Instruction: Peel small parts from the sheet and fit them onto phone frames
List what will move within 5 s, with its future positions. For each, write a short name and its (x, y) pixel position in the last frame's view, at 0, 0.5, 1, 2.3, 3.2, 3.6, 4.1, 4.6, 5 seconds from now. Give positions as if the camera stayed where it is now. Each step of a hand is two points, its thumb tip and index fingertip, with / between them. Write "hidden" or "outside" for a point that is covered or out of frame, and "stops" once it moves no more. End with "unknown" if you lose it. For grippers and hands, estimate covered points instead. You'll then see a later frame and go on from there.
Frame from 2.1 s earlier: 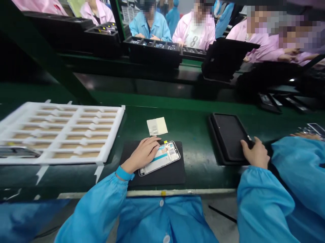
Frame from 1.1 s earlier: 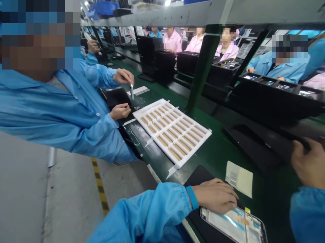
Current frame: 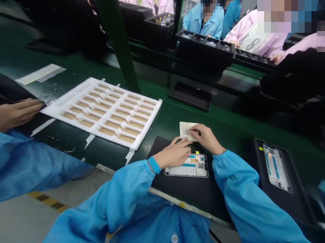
phone frame with blue strips: (186, 165) (186, 166) (185, 166) (189, 167) (183, 160) (175, 157) (174, 158) (174, 165) (174, 169)
left hand: (189, 154)/(187, 156) (190, 154)/(189, 156) (188, 157)/(185, 158) (186, 168)/(188, 168) (182, 157)/(188, 156) (182, 148)/(183, 148) (179, 148)/(181, 149) (175, 162)/(179, 158) (168, 167)/(172, 165)
right hand: (190, 130)/(189, 130) (185, 130)/(186, 132) (203, 126)/(203, 127) (202, 169)/(200, 169) (200, 147)/(198, 144) (184, 132)/(184, 135) (186, 135)/(185, 136) (186, 160)/(180, 159) (189, 166)/(180, 165)

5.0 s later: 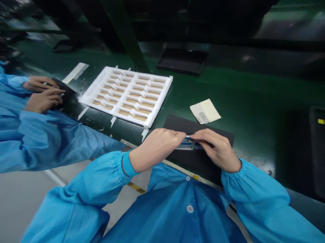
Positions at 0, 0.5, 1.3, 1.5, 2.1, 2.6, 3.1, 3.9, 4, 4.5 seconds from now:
phone frame with blue strips: (184, 142) (189, 147) (208, 165) (207, 167) (211, 172) (211, 178) (209, 185) (168, 133) (171, 132) (180, 140)
tiny silver strip part: hidden hidden (190, 140) (190, 140) (190, 140) (190, 140) (190, 140) (191, 140) (193, 139) (204, 138)
left hand: (177, 140)/(183, 139) (186, 137)/(188, 137) (192, 152)/(198, 159) (193, 155)/(197, 156) (192, 161)/(198, 156) (190, 166)/(197, 160) (185, 172)/(194, 162) (165, 134)/(170, 128) (169, 133)/(174, 127) (185, 143)/(190, 136)
right hand: (200, 139)/(189, 139) (196, 138)/(195, 129) (211, 160)/(220, 139) (208, 167)/(219, 144) (211, 172)/(221, 150) (211, 181)/(219, 161) (208, 193)/(223, 177) (195, 140)/(192, 140) (199, 139)/(196, 141) (208, 139)/(205, 131)

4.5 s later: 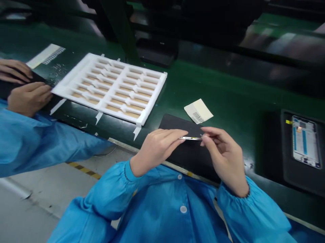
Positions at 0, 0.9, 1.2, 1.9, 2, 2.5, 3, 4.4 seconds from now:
phone frame with blue strips: (178, 138) (176, 138) (177, 136) (177, 137) (178, 133) (173, 133) (172, 134) (165, 142)
left hand: (182, 140)/(187, 134) (185, 139)/(189, 138) (183, 139)/(187, 136) (180, 140)/(188, 138) (181, 134)/(188, 133) (178, 131)/(184, 129) (176, 133)/(184, 130) (169, 145)/(171, 143)
right hand: (205, 137)/(202, 129) (195, 140)/(200, 129) (199, 138)/(201, 138) (204, 131)/(199, 127) (201, 117)/(198, 116) (195, 118)/(191, 120) (201, 108)/(201, 112) (178, 144)/(171, 139)

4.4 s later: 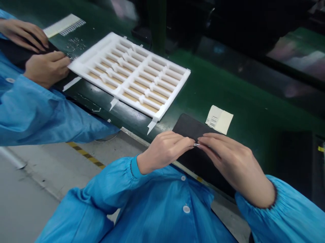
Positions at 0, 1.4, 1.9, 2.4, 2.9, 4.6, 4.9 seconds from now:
phone frame with blue strips: (187, 143) (124, 97) (120, 84) (116, 72) (116, 72) hidden hidden
phone frame with blue strips: hidden hidden hidden (320, 167) (249, 158) (218, 149) (213, 147)
pale yellow sheet of small parts: (219, 119) (219, 119) (219, 119) (219, 119) (219, 119) (221, 112) (222, 113)
left hand: (192, 147)/(192, 145) (117, 91)/(122, 89) unknown

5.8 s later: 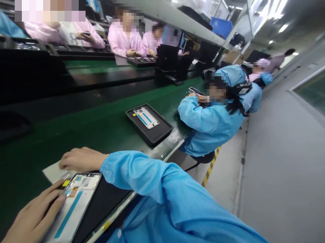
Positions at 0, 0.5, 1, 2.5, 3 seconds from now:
phone frame with blue strips: (69, 214) (69, 218) (69, 219) (43, 228) (41, 229)
pale yellow sheet of small parts: (60, 173) (62, 175) (66, 174) (39, 185) (39, 185)
right hand: (65, 167)/(64, 168) (65, 171)/(63, 175) (64, 177)/(67, 178) (78, 199)/(73, 199) (81, 197)/(70, 206)

